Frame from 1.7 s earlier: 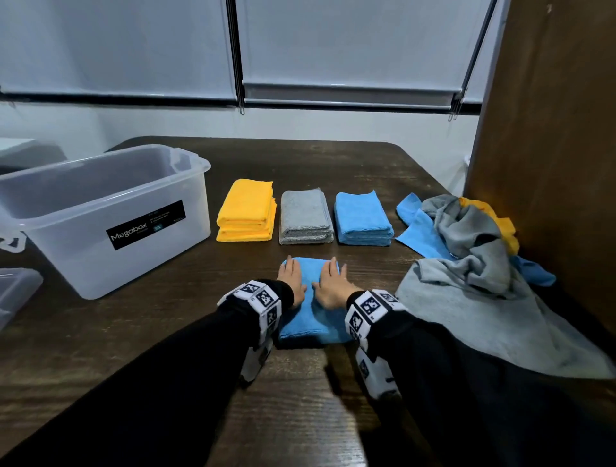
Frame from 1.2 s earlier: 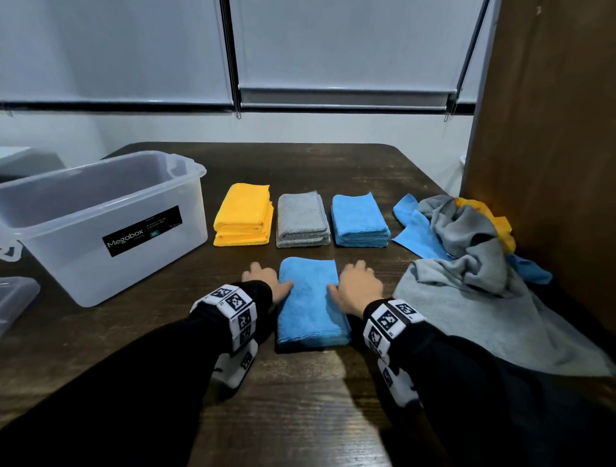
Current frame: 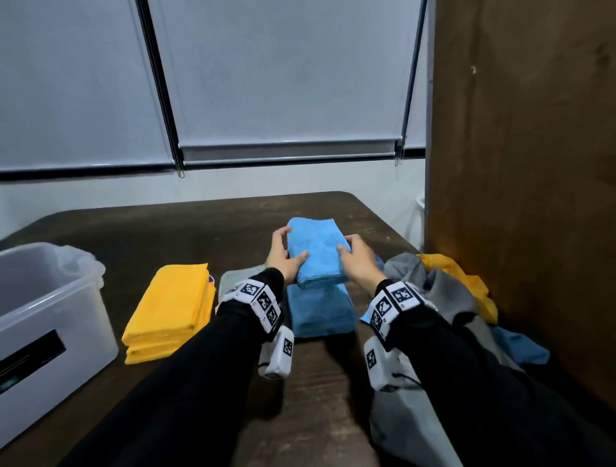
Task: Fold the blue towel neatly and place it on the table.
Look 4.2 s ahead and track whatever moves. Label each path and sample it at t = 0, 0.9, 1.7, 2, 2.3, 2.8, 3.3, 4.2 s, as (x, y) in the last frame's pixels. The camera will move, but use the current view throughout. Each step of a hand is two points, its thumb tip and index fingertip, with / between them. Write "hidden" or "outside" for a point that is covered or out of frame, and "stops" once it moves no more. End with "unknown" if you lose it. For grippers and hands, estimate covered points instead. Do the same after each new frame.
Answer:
blue towel: (317, 250) (318, 281) stops
blue towel: (373, 310) (373, 310) (399, 295) (405, 289) (374, 325) (337, 430) outside outside
crumpled grey towels: (452, 313) (452, 313) (452, 313) (452, 313) (452, 313) (452, 313) (452, 313) (471, 338)
left hand: (306, 256)/(292, 233) (308, 292)/(294, 278) (330, 306)/(320, 282) (318, 316)/(317, 293) (297, 326)/(287, 287) (313, 399)/(308, 313) (176, 450)/(165, 436) outside
right hand: (342, 244)/(343, 241) (358, 282)/(358, 277) (415, 296)/(413, 291) (403, 251)/(397, 244) (359, 250)/(342, 245) (392, 122)/(350, 106) (355, 401)/(359, 378) (461, 389)/(472, 367)

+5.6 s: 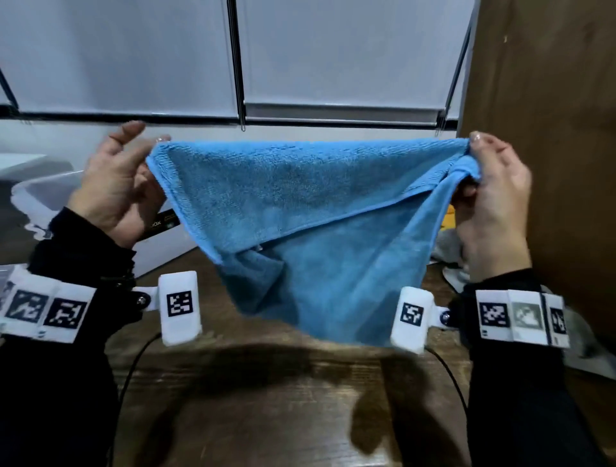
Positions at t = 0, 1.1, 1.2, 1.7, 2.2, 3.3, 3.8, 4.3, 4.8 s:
blue towel: (322, 231) (302, 297) (300, 285) (303, 309) (306, 301) stops
left hand: (158, 137)/(138, 124) (270, 312)/(248, 300) (253, 285)/(234, 281) (218, 312)/(232, 300) (221, 281)/(213, 278) (247, 266)/(247, 253) (233, 265)/(229, 257) stops
right hand: (473, 135)/(478, 139) (332, 358)/(317, 305) (344, 356)/(330, 308) (395, 321)/(395, 323) (382, 277)/(389, 275) (366, 272)/(366, 257) (370, 264)/(374, 258) (383, 259)/(387, 258) (381, 268)/(382, 266)

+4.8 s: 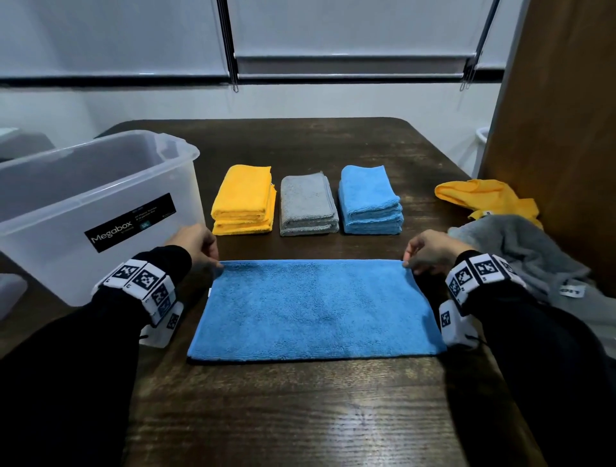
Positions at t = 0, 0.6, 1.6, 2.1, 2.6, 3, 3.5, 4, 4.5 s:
blue towel: (315, 308) (313, 303) (313, 303) (319, 305) (311, 305) (280, 308) (273, 310) (270, 308) (265, 310)
left hand: (224, 270)/(215, 263) (250, 267)/(241, 246) (257, 305)/(217, 281) (238, 326)/(217, 321) (225, 313)/(197, 311) (210, 314)/(215, 299) (213, 321)/(217, 302) (215, 307)/(207, 307) (215, 304)/(208, 304)
right hand: (405, 268)/(406, 265) (373, 263)/(377, 236) (398, 319)/(401, 271) (409, 319)/(415, 289) (403, 312)/(406, 304) (314, 299)/(328, 293) (274, 322)/(297, 307) (286, 313)/(298, 304) (276, 311)/(285, 316)

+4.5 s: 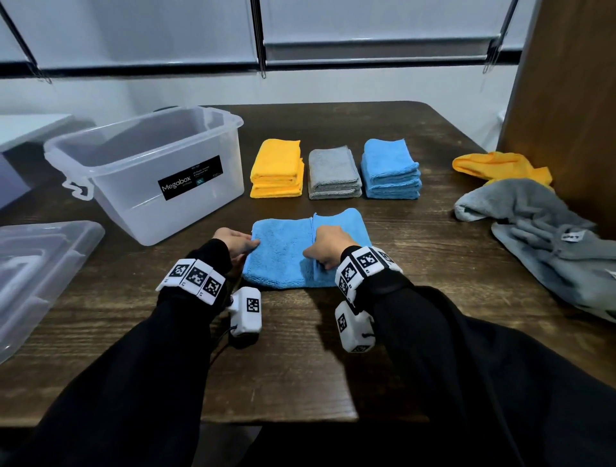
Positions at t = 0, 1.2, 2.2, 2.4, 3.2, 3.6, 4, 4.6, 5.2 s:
blue towel: (300, 250) (354, 246) (334, 242) (332, 245) (336, 244) (338, 246) (337, 246) (348, 237) (401, 133)
left hand: (260, 242)/(255, 241) (373, 229)/(370, 232) (317, 245)/(329, 206) (316, 257)/(328, 212) (317, 268)/(314, 206) (323, 259)/(331, 215) (325, 261)/(329, 215) (336, 222)/(321, 227) (385, 137)/(366, 108)
right hand: (309, 251)/(317, 254) (387, 223)/(376, 232) (347, 233)/(362, 202) (341, 254)/(359, 214) (346, 255)/(377, 206) (343, 279)/(363, 219) (345, 231)/(382, 199) (365, 228)/(364, 231) (430, 128)/(424, 119)

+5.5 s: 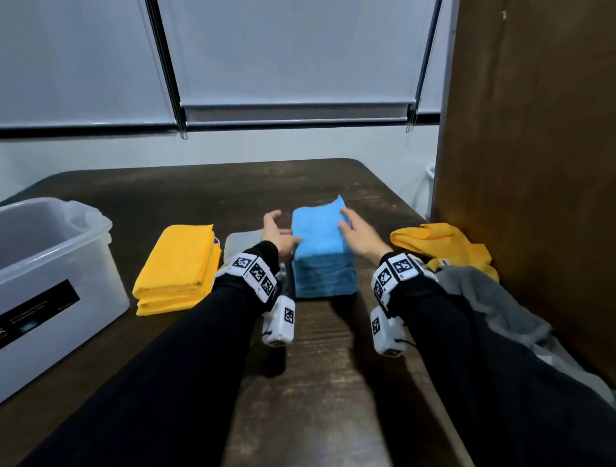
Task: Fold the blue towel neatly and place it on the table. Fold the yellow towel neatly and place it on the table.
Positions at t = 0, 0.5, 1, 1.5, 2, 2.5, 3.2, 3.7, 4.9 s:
blue towel: (321, 231) (319, 237) (318, 243) stops
yellow towel: (447, 246) (447, 246) (447, 246) (440, 242) (387, 267) (335, 368) outside outside outside
left hand: (301, 243)/(281, 216) (305, 249)/(298, 235) (310, 256)/(301, 241) (313, 259)/(301, 243) (344, 285)/(338, 250) (296, 308)/(279, 297) outside outside outside
right hand: (340, 224)/(342, 211) (340, 238)/(344, 226) (395, 259)/(399, 240) (419, 269)/(424, 265) (396, 213)/(378, 208) (332, 265)/(292, 245) (211, 385)/(200, 386) (394, 273)/(394, 299) (448, 302)/(456, 265)

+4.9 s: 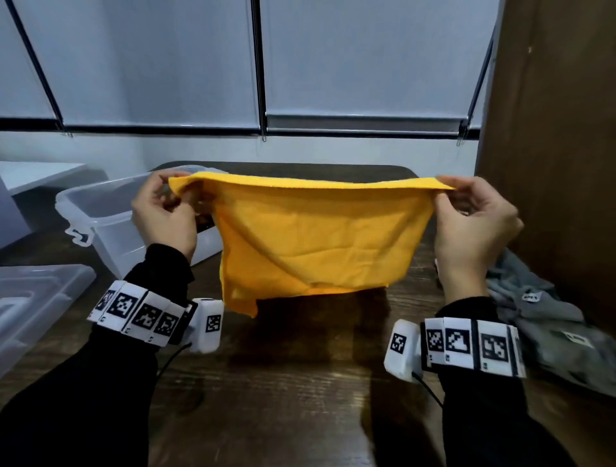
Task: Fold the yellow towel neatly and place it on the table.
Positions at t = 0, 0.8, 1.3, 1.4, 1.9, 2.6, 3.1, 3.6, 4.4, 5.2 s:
yellow towel: (313, 236) (304, 242) (319, 220) (325, 230) (314, 338) (314, 338) (314, 338) (317, 335) (322, 319) (346, 336)
left hand: (194, 182)/(193, 177) (168, 179)/(174, 188) (137, 133)/(146, 126) (158, 139)/(167, 129) (275, 285)/(253, 263) (280, 325)/(275, 286) (287, 361)/(290, 306) (307, 392)/(297, 364) (259, 303)/(251, 301) (245, 316)/(248, 321)
right hand: (441, 185)/(446, 167) (444, 165)/(442, 182) (559, 111)/(553, 107) (529, 122)/(530, 103) (380, 265)/(384, 244) (354, 309)/(366, 281) (349, 351)/(341, 295) (331, 378)/(335, 355) (382, 349)/(383, 353) (438, 334)/(445, 337)

